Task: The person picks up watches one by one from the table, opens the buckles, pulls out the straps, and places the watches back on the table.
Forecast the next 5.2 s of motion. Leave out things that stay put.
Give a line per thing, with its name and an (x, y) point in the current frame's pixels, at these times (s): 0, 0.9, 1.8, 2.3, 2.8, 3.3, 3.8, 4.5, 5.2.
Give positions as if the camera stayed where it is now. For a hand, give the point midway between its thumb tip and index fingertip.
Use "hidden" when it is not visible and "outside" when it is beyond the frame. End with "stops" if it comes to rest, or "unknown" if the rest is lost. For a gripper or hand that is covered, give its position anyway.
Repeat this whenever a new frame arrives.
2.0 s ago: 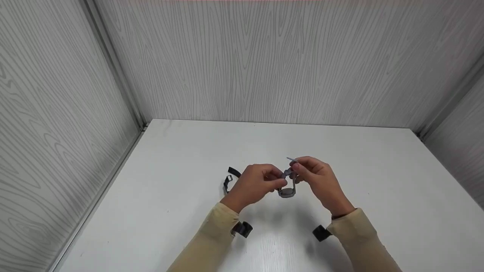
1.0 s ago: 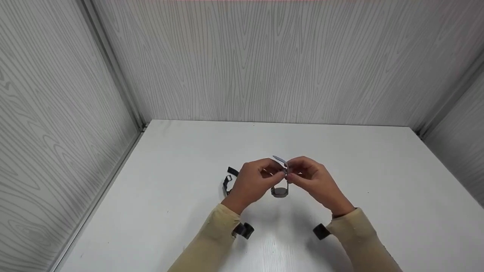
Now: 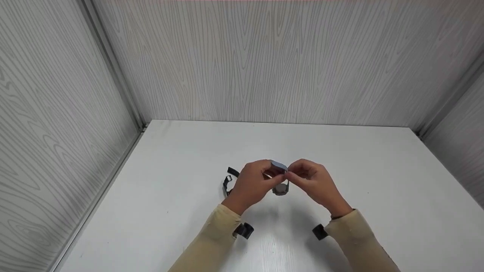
blue-gray wristwatch: (281, 187) (278, 190) (278, 194) (279, 195) (279, 198) (280, 197) (278, 199) (277, 199) (280, 196)

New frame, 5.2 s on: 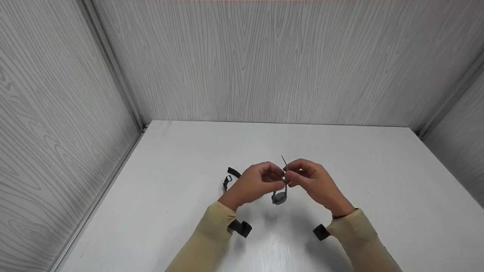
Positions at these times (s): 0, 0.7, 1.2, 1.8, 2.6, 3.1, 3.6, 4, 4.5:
blue-gray wristwatch: (280, 196) (280, 193) (283, 189) (287, 185) (286, 180) (285, 178) (283, 177) (284, 178) (282, 184)
left hand: (282, 176) (282, 170) (283, 166) (284, 172) (279, 162) (276, 158) (272, 156) (274, 160) (274, 164)
right hand: (281, 170) (280, 168) (282, 168) (286, 164) stops

